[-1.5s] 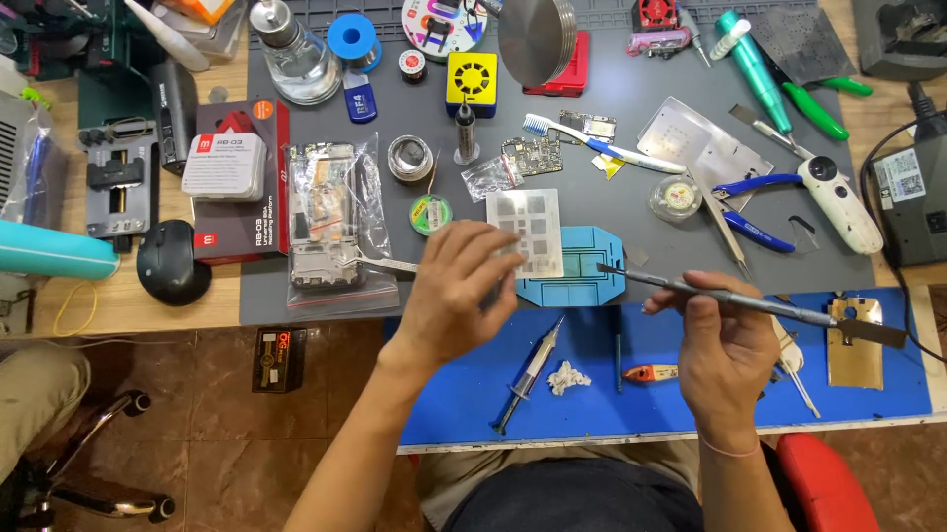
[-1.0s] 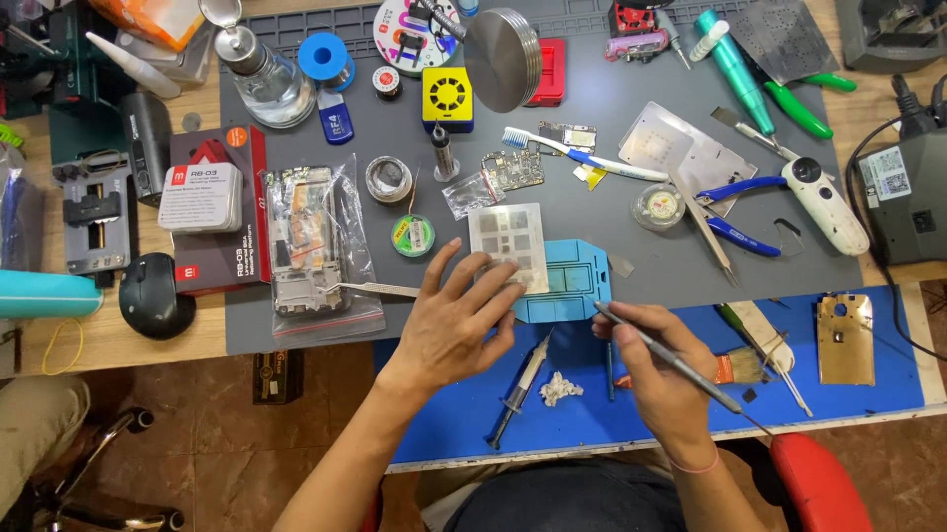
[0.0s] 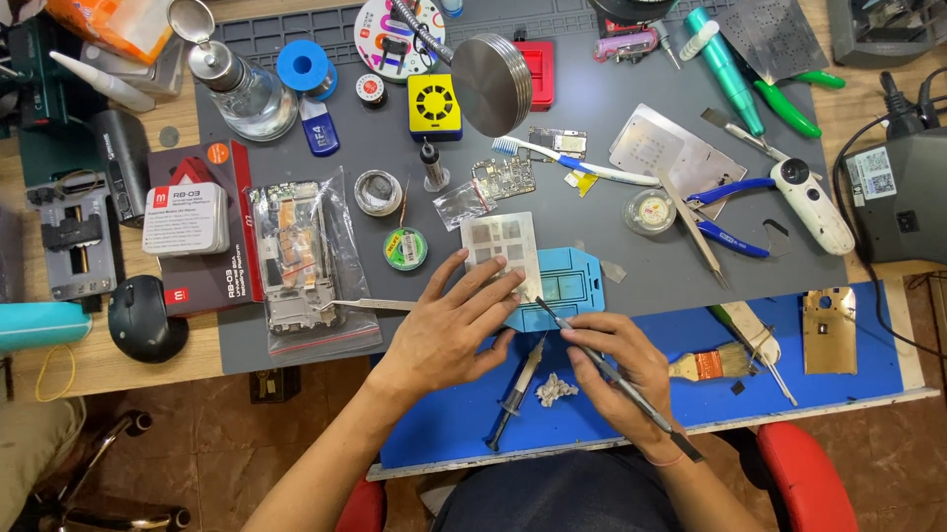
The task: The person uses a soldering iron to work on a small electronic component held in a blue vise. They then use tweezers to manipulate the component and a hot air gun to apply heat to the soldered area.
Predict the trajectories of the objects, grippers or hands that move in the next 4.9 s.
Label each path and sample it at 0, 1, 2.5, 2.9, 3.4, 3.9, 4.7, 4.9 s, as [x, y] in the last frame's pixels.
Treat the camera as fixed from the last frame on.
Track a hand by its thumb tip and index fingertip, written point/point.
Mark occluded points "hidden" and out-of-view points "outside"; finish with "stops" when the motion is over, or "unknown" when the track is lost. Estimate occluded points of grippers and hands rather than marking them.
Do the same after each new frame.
double-ended metal spatula: [617, 380] [498, 248] [542, 258] [612, 282] [674, 341] [598, 383] [572, 393] [558, 398]
left hand: [515, 329]/[518, 298] [484, 308]/[475, 286] [371, 232]/[351, 182] [372, 210]/[351, 159] [495, 319]/[515, 300] [499, 325]/[516, 296] [490, 328]/[511, 305] [490, 328]/[513, 303]
right hand: [572, 349]/[566, 333] [443, 230]/[432, 209] [488, 244]/[473, 236] [576, 269]/[555, 261] [614, 314]/[602, 303] [558, 340]/[550, 323] [536, 343]/[539, 332] [533, 343]/[535, 333]

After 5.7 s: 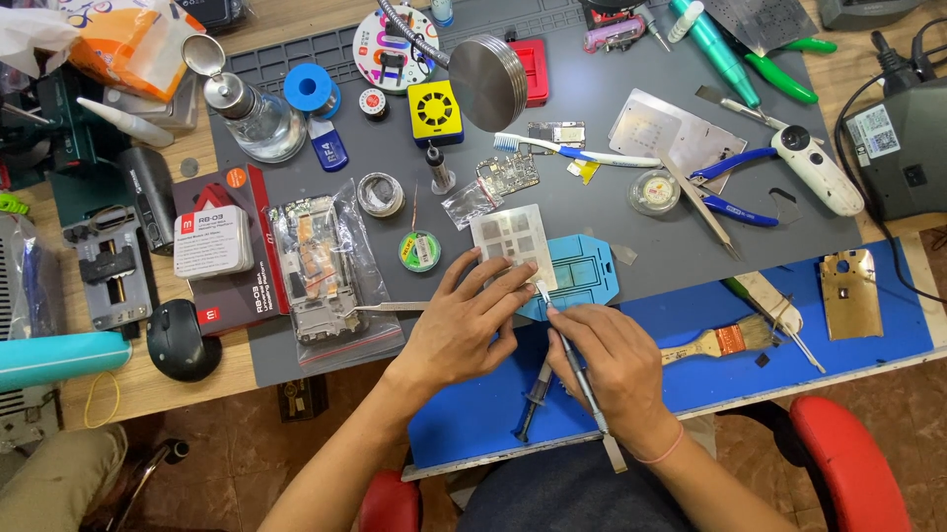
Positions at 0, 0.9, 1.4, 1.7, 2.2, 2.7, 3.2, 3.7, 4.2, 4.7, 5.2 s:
double-ended metal spatula: [580, 375] [581, 370] [573, 382] [577, 384] [591, 376] [589, 371] [597, 379] [581, 381] [595, 387] [589, 378] [589, 375]

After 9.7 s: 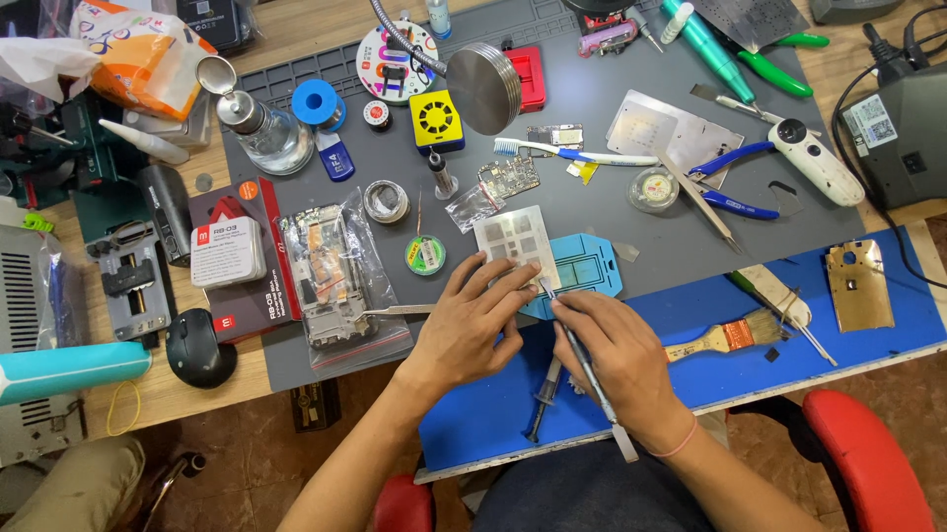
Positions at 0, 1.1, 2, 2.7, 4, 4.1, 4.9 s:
double-ended metal spatula: [587, 369] [620, 360] [624, 274] hidden hidden hidden [603, 285]
right hand: [556, 320]/[552, 306] [575, 316]/[567, 300] [597, 273]/[590, 254] [437, 207]/[413, 207] [425, 206]/[407, 201] [430, 211]/[413, 208] [575, 282]/[565, 278]

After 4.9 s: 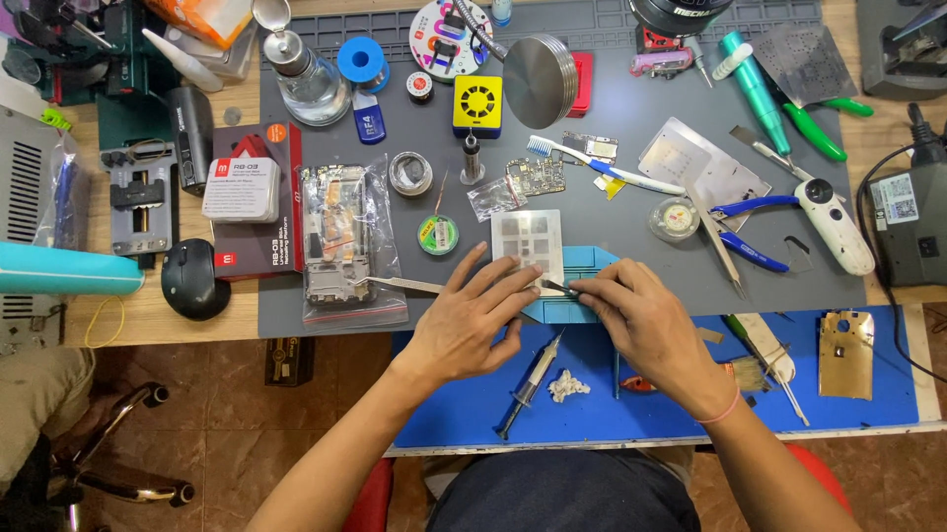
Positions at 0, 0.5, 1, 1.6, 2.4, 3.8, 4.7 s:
double-ended metal spatula: [610, 300] [621, 300] [638, 311] [651, 303] [657, 297] [654, 307] [659, 296]
right hand: [583, 291]/[573, 286] [589, 296]/[578, 289] [594, 309]/[571, 302] [602, 300]/[581, 292] [595, 300]/[583, 296] [590, 300]/[575, 297] [587, 296]/[577, 294]

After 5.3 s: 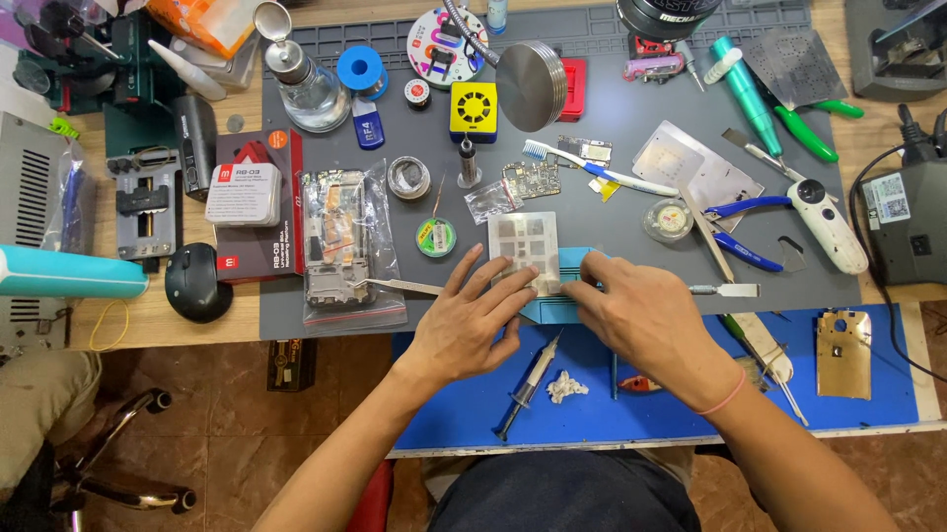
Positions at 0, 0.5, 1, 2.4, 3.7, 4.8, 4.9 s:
double-ended metal spatula: [654, 288] [644, 289] [657, 296] [625, 301] [624, 295] [642, 298] [630, 292]
small round solder paste jar: [408, 177] [408, 177] [408, 177] [465, 273] [473, 283] [412, 179] [412, 179]
left hand: [515, 319]/[533, 292] [514, 317]/[532, 292] [520, 306]/[527, 291] [458, 305]/[460, 242] [458, 309]/[476, 256] [474, 272]/[494, 254] [503, 299]/[523, 289]
right hand: [580, 297]/[579, 295] [575, 296]/[572, 296] [585, 301]/[579, 299] [555, 295]/[523, 285] [536, 297]/[517, 288] [581, 294]/[570, 287] [587, 298]/[572, 292]

